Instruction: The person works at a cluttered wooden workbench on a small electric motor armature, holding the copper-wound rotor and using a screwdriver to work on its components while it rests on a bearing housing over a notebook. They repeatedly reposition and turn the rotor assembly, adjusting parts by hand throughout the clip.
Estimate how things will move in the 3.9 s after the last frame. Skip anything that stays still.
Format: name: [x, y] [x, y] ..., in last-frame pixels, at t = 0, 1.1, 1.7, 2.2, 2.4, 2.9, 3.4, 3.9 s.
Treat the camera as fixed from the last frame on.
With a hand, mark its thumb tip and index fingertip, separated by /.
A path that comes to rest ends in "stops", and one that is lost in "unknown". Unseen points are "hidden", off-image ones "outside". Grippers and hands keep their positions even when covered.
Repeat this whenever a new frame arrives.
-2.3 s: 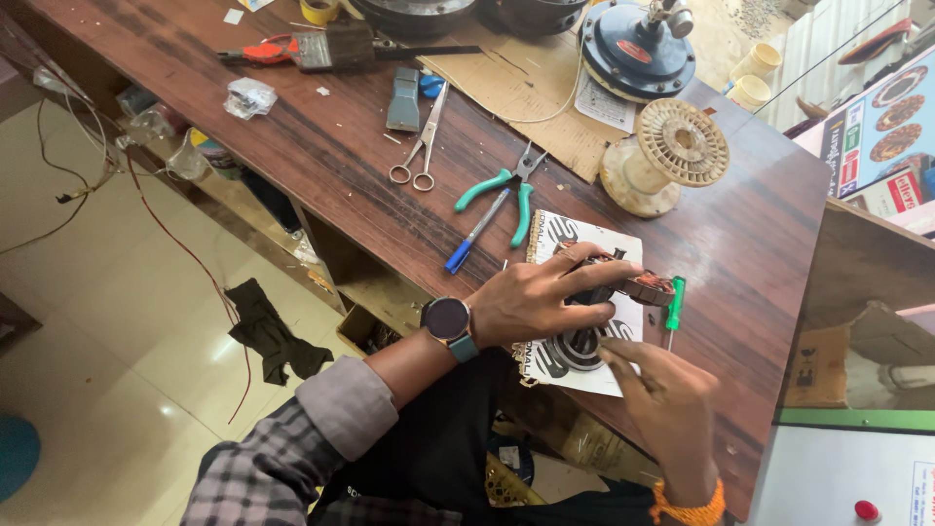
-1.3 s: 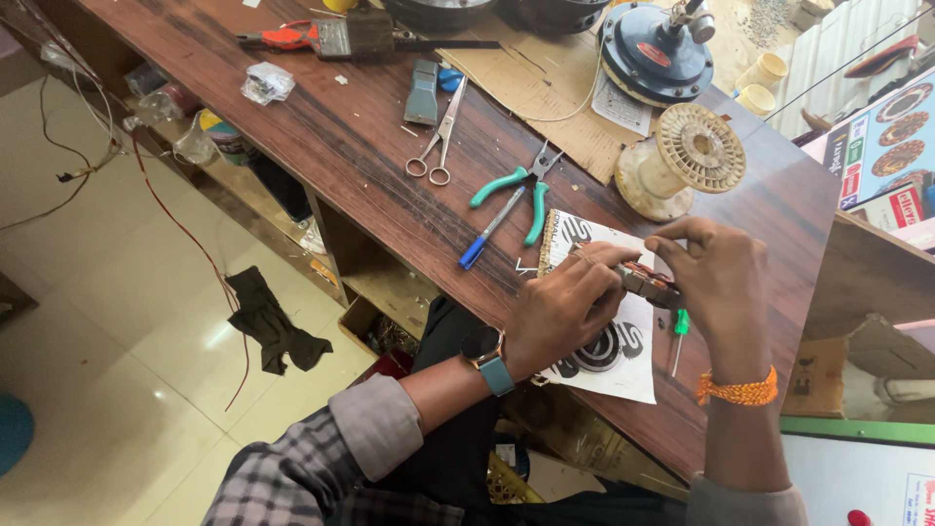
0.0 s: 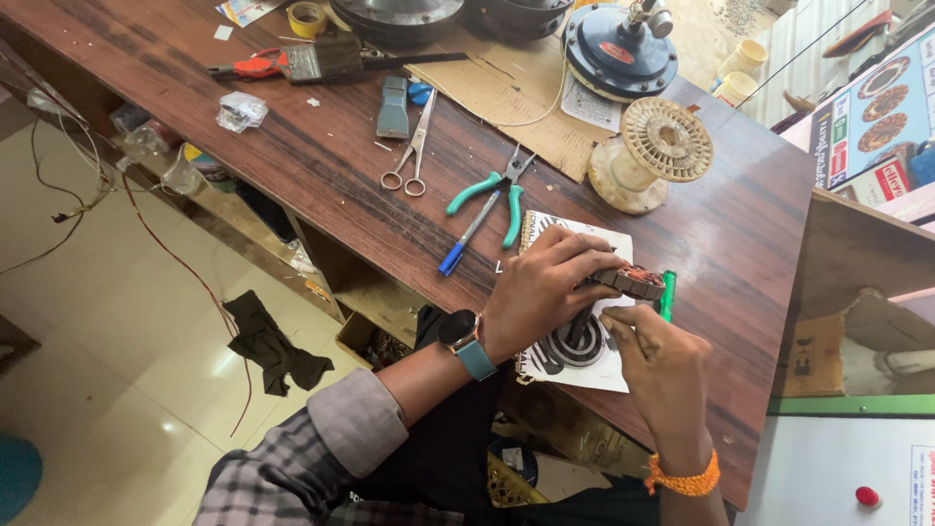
left hand: [612, 296]/[623, 259] [599, 289]/[577, 285] [620, 296]/[611, 251] [619, 297]/[624, 259] [615, 298]/[626, 260] [599, 307]/[578, 296] [600, 284]/[578, 281] [616, 295]/[620, 252]
right hand: [608, 320]/[611, 312] [634, 251]/[640, 241] [672, 251]/[681, 244] [638, 319]/[638, 308] [611, 327]/[611, 315] [627, 345]/[627, 332] [631, 243]/[639, 236] [668, 244]/[675, 236]

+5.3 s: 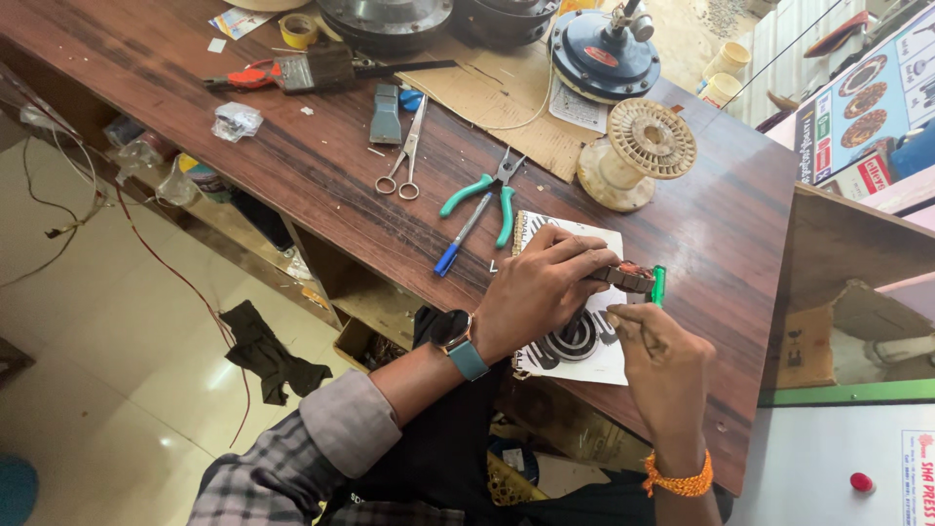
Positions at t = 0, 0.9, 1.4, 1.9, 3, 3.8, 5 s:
left hand: [601, 289]/[613, 254] [594, 291]/[615, 258] [586, 292]/[616, 259] [579, 296]/[569, 288] [607, 294]/[609, 256] [576, 304]/[606, 297] [591, 287]/[573, 279]
right hand: [613, 316]/[616, 306] [622, 313]/[619, 298] [591, 332]/[589, 322] [624, 334]/[623, 320] [662, 285]/[663, 276] [598, 331]/[601, 320] [614, 248]/[611, 247]

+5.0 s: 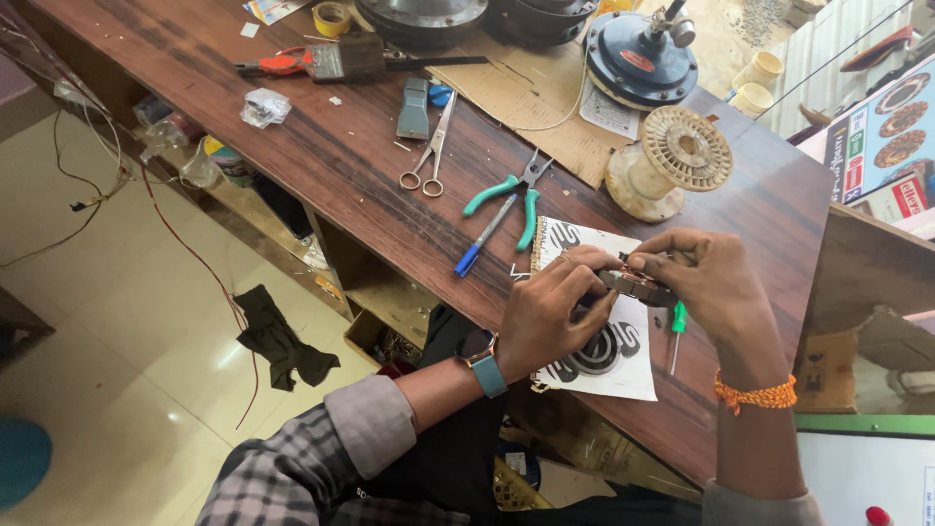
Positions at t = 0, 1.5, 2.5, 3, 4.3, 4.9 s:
left hand: [614, 297]/[596, 289] [601, 314]/[590, 303] [630, 311]/[628, 268] [625, 307]/[635, 269] [612, 301]/[590, 292] [620, 297]/[618, 264]
right hand: [638, 259]/[635, 257] [636, 354]/[636, 339] [665, 249]/[678, 241] [674, 342]/[671, 329] [665, 305]/[672, 290] [649, 243]/[659, 237]

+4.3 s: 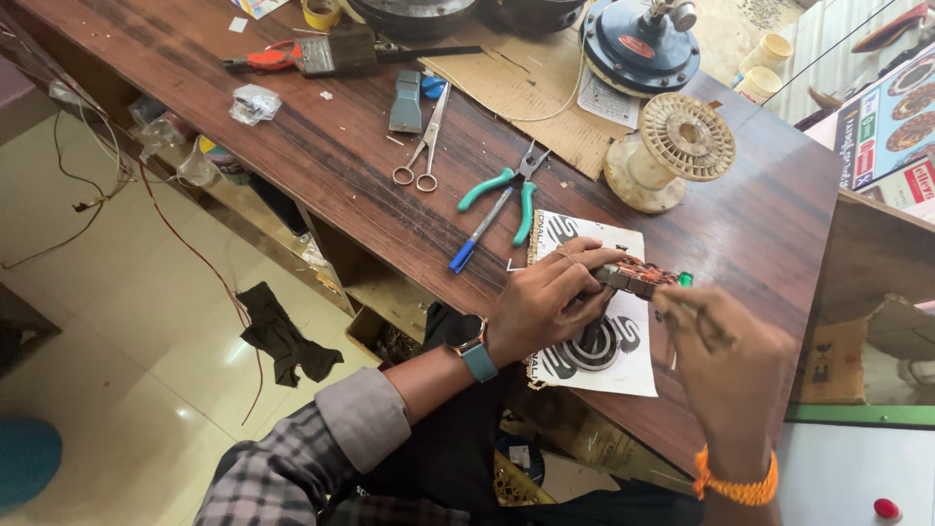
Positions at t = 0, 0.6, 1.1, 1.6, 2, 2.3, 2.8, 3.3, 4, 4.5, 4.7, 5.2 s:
left hand: [610, 296]/[587, 288] [618, 292]/[615, 259] [632, 302]/[642, 265] [623, 295]/[650, 264] [596, 313]/[611, 306] [597, 311]/[623, 307] [616, 289]/[592, 281] [621, 286]/[606, 278] [630, 303]/[635, 260] [619, 302]/[633, 266] [617, 309]/[650, 285] [600, 307]/[588, 295]
right hand: [664, 299]/[671, 284] [649, 235]/[659, 229] [732, 316]/[734, 302] [613, 346]/[614, 335] [614, 374]/[611, 362] [607, 380]/[601, 368] [659, 270]/[669, 259] [643, 240]/[645, 231] [685, 245]/[698, 238] [639, 344]/[639, 329] [604, 341]/[608, 331] [640, 348]/[639, 337]

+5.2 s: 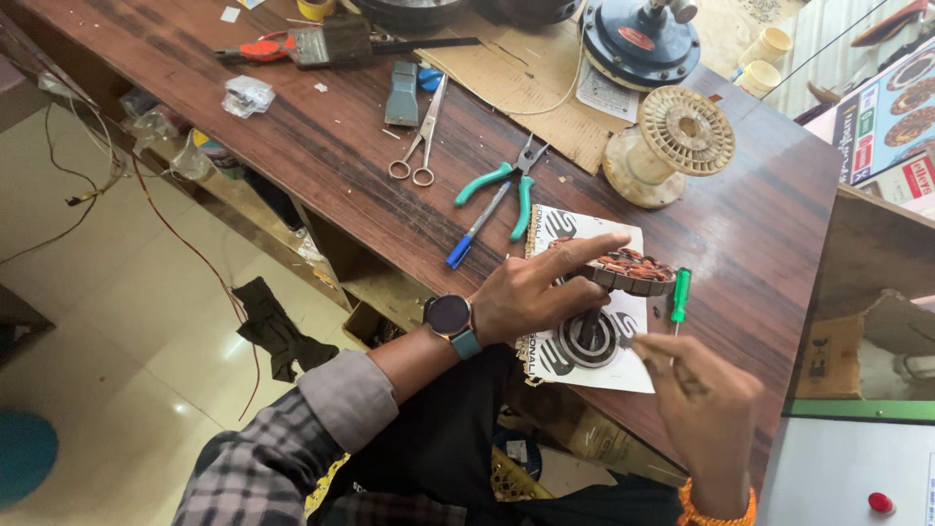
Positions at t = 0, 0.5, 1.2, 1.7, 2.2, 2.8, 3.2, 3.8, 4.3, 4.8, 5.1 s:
left hand: [599, 302]/[587, 290] [612, 291]/[585, 289] [627, 298]/[631, 254] [623, 293]/[640, 259] [616, 300]/[649, 273] [606, 298]/[585, 287] [613, 285]/[587, 282] [626, 297]/[615, 261] [622, 293]/[616, 256] [616, 294]/[641, 257] [614, 295]/[636, 250]
right hand: [638, 344]/[638, 332] [649, 250]/[655, 241] [706, 274]/[712, 266] [661, 316]/[662, 302] [607, 332]/[609, 324] [657, 333]/[662, 320] [658, 250]/[665, 241] [681, 247]/[695, 238] [656, 326]/[655, 311] [664, 322]/[667, 312] [603, 333]/[607, 324]

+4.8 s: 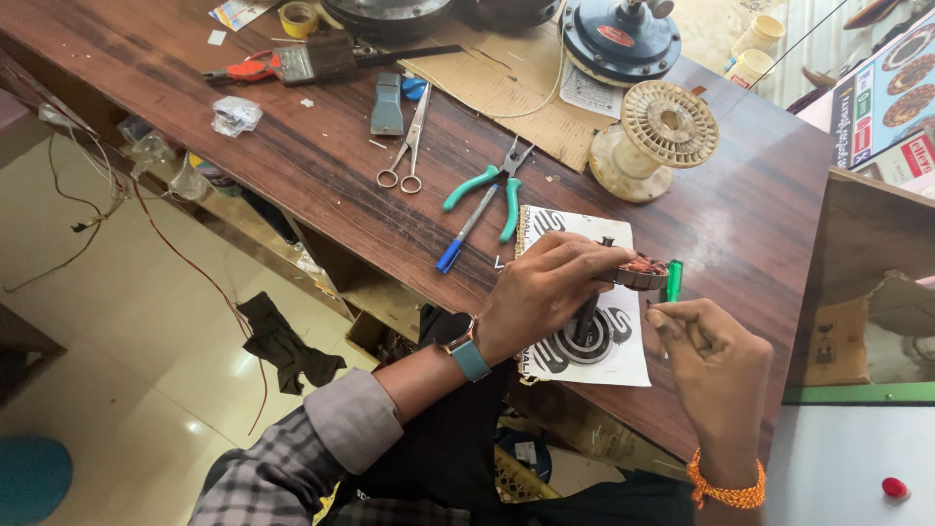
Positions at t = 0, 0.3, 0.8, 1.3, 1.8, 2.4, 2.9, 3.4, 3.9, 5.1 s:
left hand: [606, 289]/[628, 251] [605, 290]/[623, 245] [594, 304]/[588, 296] [598, 281]/[564, 287] [613, 287]/[596, 273] [608, 289]/[604, 252] [592, 293]/[627, 288] [607, 300]/[577, 296] [602, 284]/[582, 282] [606, 289]/[636, 260]
right hand: [658, 315]/[660, 305] [598, 330]/[601, 320] [612, 354]/[611, 342] [643, 250]/[649, 239] [652, 224]/[663, 216] [647, 313]/[647, 300] [606, 336]/[604, 328] [648, 337]/[649, 324] [629, 235]/[627, 228] [660, 308]/[664, 299]

